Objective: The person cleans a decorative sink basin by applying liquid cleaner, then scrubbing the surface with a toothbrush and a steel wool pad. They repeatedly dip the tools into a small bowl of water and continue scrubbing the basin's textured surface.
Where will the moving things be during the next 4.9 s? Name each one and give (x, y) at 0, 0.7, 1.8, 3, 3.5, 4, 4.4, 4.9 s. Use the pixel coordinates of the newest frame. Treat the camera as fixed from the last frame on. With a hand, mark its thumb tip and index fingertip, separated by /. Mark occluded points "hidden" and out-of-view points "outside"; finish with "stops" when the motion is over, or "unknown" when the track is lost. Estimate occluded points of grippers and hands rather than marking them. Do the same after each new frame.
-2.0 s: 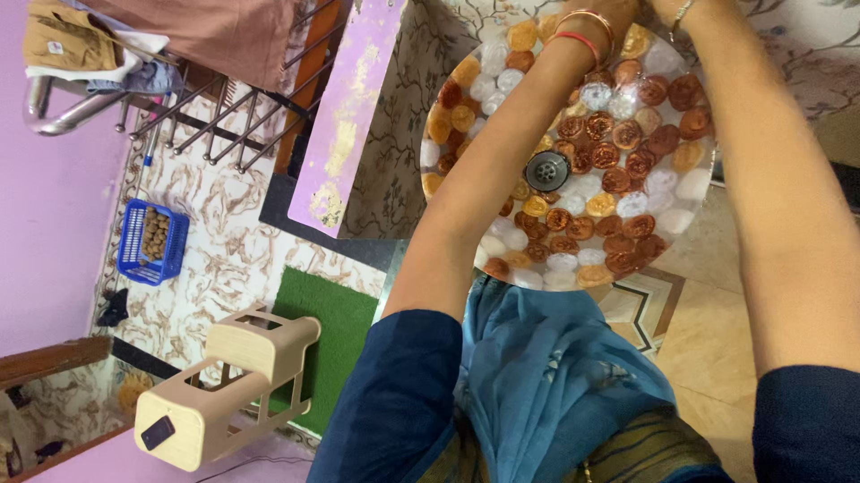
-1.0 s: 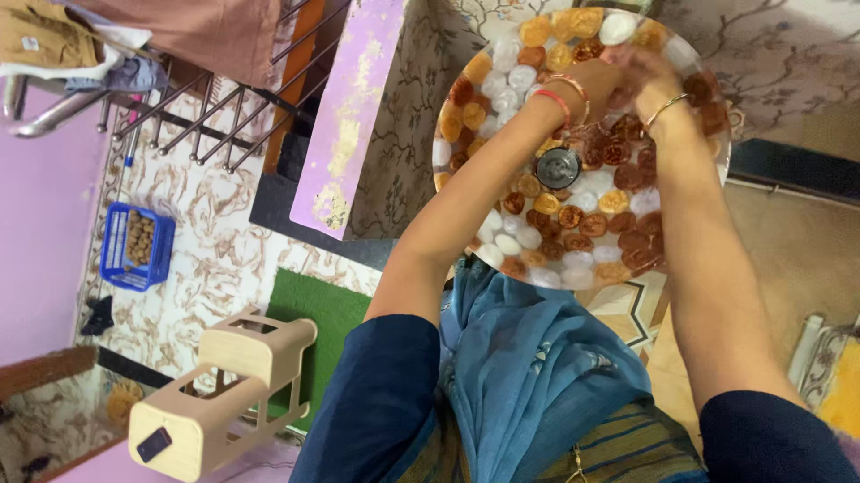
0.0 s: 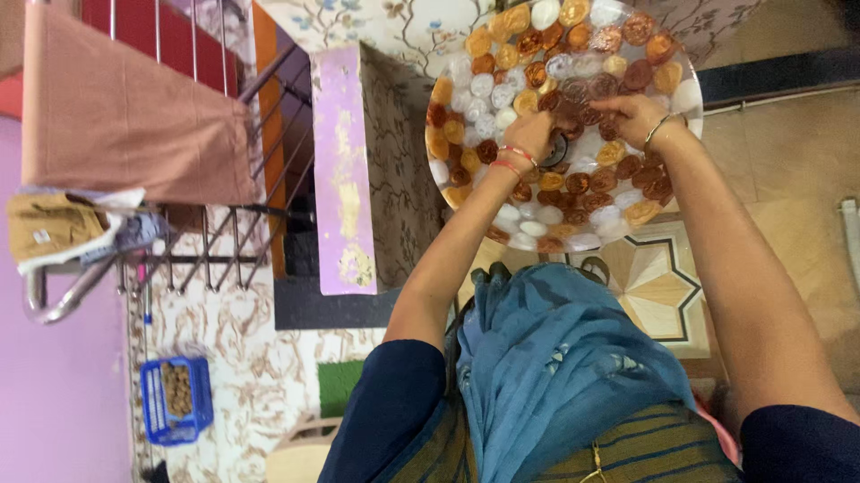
blue Sani Fresh cleaner bottle: hidden hidden hidden hidden hidden hidden outside (696, 107)
left hand: (548, 134)/(558, 124) (570, 111)/(581, 93) (646, 141)/(682, 105) outside outside outside outside (690, 181)/(651, 136)
right hand: (618, 122)/(592, 104) (612, 98)/(594, 72) (688, 193)/(716, 151) unknown

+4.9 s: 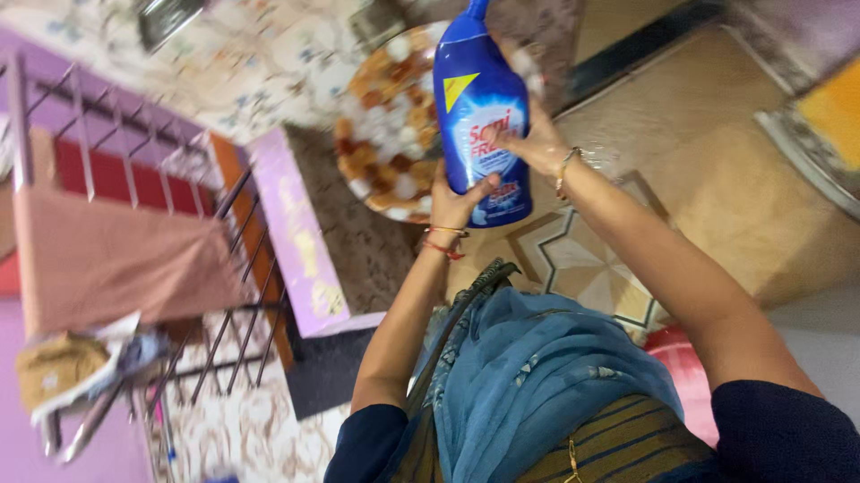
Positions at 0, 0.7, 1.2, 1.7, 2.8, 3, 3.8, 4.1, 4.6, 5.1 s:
blue Sani Fresh cleaner bottle: (481, 123) (412, 158) (413, 159) (415, 163) (414, 151) (398, 140) (367, 131) (349, 131) (338, 190) (360, 242)
left hand: (498, 180)/(469, 152) (426, 194)/(396, 189) (423, 188)/(388, 177) (422, 186)/(388, 174) (417, 180)/(386, 165) (407, 174)/(372, 160) (373, 155)/(343, 150) (363, 165)/(331, 151) (350, 225)/(313, 205) (356, 277)/(326, 227)
right hand: (489, 132)/(503, 91) (418, 166)/(416, 166) (419, 161)/(414, 167) (421, 165)/(419, 166) (417, 155)/(422, 152) (403, 146)/(409, 144) (365, 126)/(371, 134) (350, 136)/(362, 122) (343, 197)/(348, 188) (369, 262)/(370, 259)

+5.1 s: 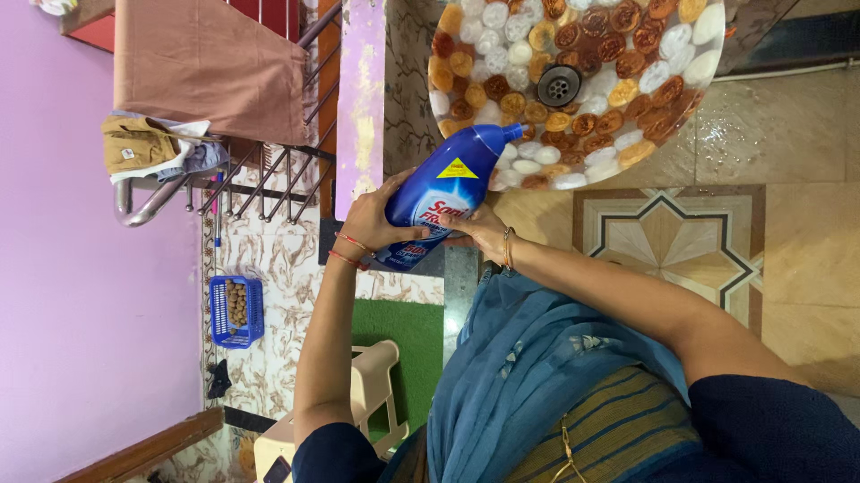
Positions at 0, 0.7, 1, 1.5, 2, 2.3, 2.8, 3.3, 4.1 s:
blue Sani Fresh cleaner bottle: (441, 195) (439, 205) (420, 216) (457, 205) (515, 119) (464, 122) (401, 168) (393, 155) (323, 65)
left hand: (428, 238)/(412, 168) (424, 245)/(410, 175) (407, 256)/(391, 188) (436, 248)/(430, 174) (491, 183)/(467, 95) (459, 185)/(416, 107) (404, 214)/(354, 153) (397, 199)/(346, 141) (373, 104)/(323, 79)
right hand: (443, 219)/(441, 210) (438, 227)/(436, 217) (422, 236)/(421, 233) (454, 227)/(449, 221) (514, 159)/(516, 142) (477, 152)/(470, 140) (418, 180)/(406, 183) (409, 167)/(404, 169) (355, 94)/(350, 15)

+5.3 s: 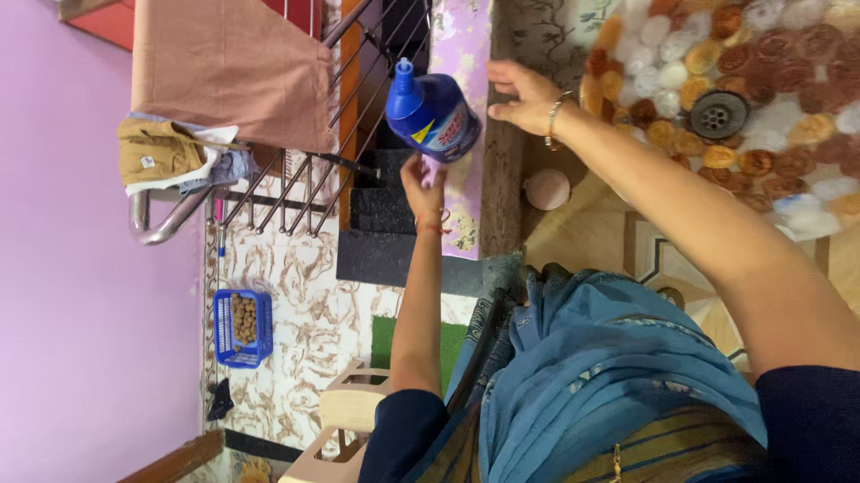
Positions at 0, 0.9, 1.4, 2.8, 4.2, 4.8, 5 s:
small blue bowl: hidden hidden hidden outside (614, 172) (526, 179) (535, 180)
steel wool pad: hidden hidden hidden outside (673, 158) (521, 176) (505, 162)
white and purple toothbrush: hidden hidden hidden outside (633, 198) (541, 204) (551, 204)
left hand: (447, 169)/(419, 156) outside outside outside (642, 184)/(663, 155) (510, 192)/(504, 168) (492, 181)/(486, 158)
right hand: (493, 115)/(490, 67) outside outside outside (660, 185)/(649, 166) (555, 192)/(558, 181) (568, 194)/(567, 188)

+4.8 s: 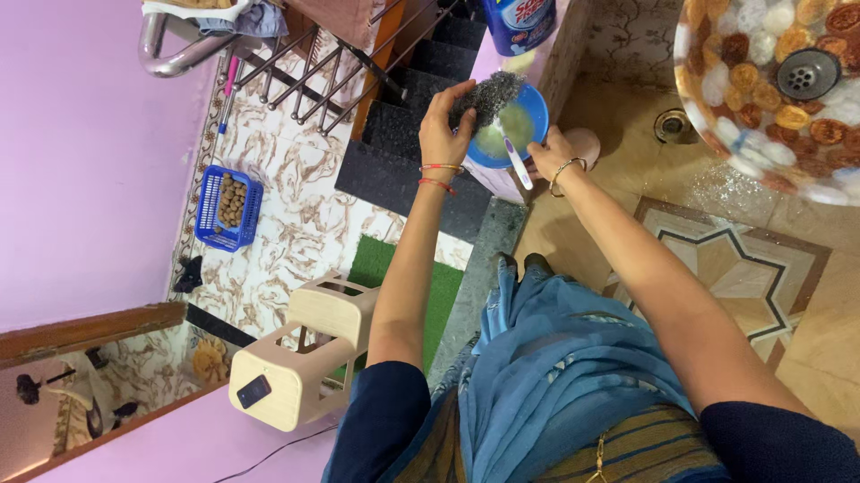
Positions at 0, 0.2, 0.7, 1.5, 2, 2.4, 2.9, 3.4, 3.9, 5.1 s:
small blue bowl: (505, 126) (514, 129) (554, 140) (773, 30) outside outside outside outside outside (562, 104)
steel wool pad: (486, 98) (478, 84) (502, 83) (523, 67) (523, 67) (523, 67) (523, 67) (523, 67) (523, 67) (535, 47)
white and purple toothbrush: (513, 156) (523, 158) (561, 173) (734, 12) (728, 7) outside outside outside outside (501, 80)
left hand: (472, 111)/(470, 82) (461, 101)/(459, 72) (484, 100)/(487, 70) (712, 44)/(734, 32) (710, 21)/outside (722, 2)/outside outside (756, 6)/outside (741, 12)/outside (511, 88)/(521, 46)
right hand: (530, 145)/(536, 137) (541, 151)/(543, 146) (583, 164)/(584, 157) (785, 65)/(783, 65) outside unknown

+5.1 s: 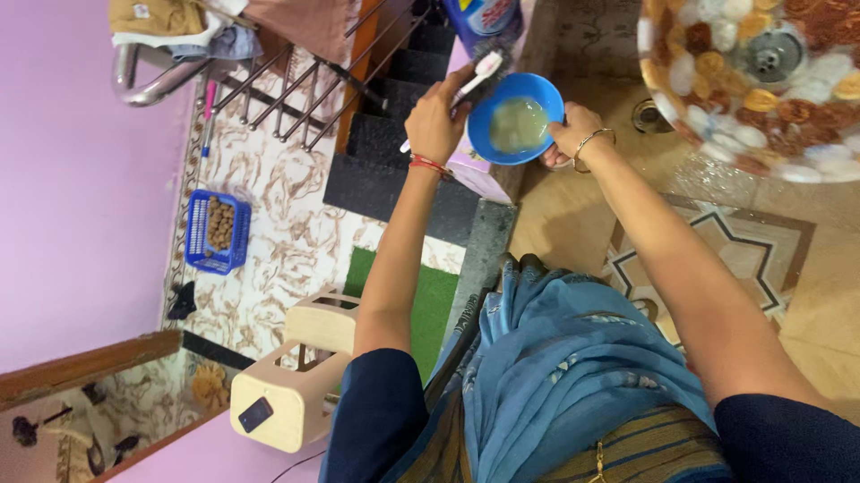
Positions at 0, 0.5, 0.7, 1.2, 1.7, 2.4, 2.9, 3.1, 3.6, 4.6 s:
small blue bowl: (516, 119) (478, 109) (473, 100) stops
steel wool pad: (486, 64) (475, 87) (470, 96) (454, 91) stops
white and purple toothbrush: (454, 99) (443, 118) (433, 114) (665, 71) (779, 74) hidden hidden hidden hidden hidden
left hand: (465, 106)/(469, 66) (461, 129)/(452, 96) (456, 124)/(441, 86) (628, 98)/(647, 69) (614, 84)/(610, 85) (598, 99)/(594, 97) (615, 124)/(611, 125) (602, 135)/(595, 138) (587, 67)/(579, 73) (624, 49)/(607, 58)
right hand: (554, 124)/(555, 126) (504, 126)/(508, 113) (514, 126)/(541, 99) (676, 50)/(670, 40) (775, 92)/(791, 62) (749, 107)/(749, 90) (741, 108)/(751, 87) (743, 101)/(752, 96) (746, 102)/(755, 109) (753, 113)/(760, 112)

